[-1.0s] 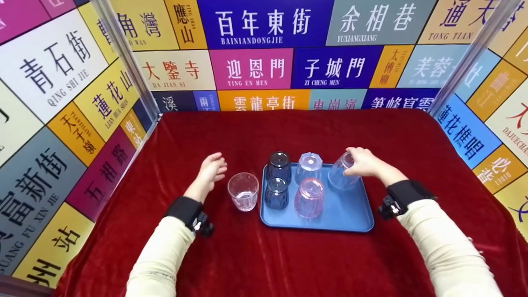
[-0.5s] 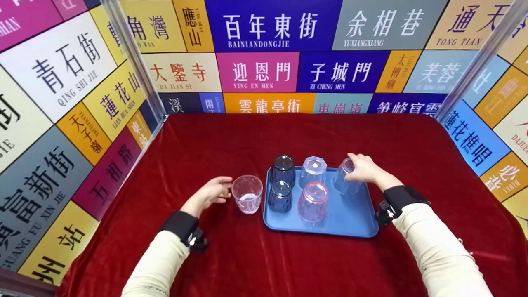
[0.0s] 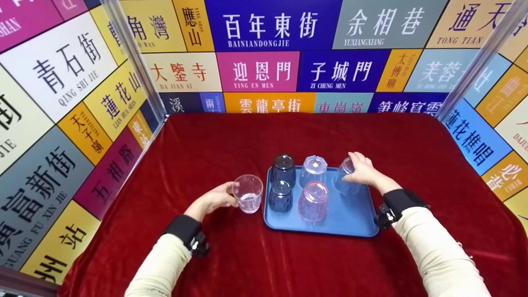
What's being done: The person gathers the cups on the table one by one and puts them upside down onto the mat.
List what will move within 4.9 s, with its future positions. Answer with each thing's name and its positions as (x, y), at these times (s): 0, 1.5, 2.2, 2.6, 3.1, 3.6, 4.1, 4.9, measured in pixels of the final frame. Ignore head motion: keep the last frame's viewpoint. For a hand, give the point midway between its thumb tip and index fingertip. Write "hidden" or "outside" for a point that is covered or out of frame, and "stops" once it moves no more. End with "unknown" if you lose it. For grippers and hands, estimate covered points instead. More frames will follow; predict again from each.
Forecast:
clear drinking glass: (248, 194) (244, 185) (253, 146) (275, 133) (302, 129) (312, 129) (314, 132) (351, 130)
left hand: (244, 191) (247, 176) (253, 139) (271, 128) (293, 123) (306, 124) (308, 127) (279, 126)
right hand: (351, 161) (398, 150) (394, 145) (380, 133) (347, 127) (330, 129) (328, 130) (367, 124)

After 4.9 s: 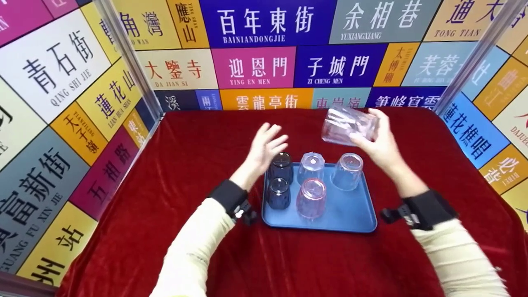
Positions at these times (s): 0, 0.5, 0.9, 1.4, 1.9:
clear drinking glass: (348, 126) (355, 176) (352, 198) (350, 202) (350, 203)
left hand: (275, 123) (246, 134) (243, 148) (246, 151) (244, 154)
right hand: (364, 120) (364, 170) (355, 187) (351, 190) (350, 192)

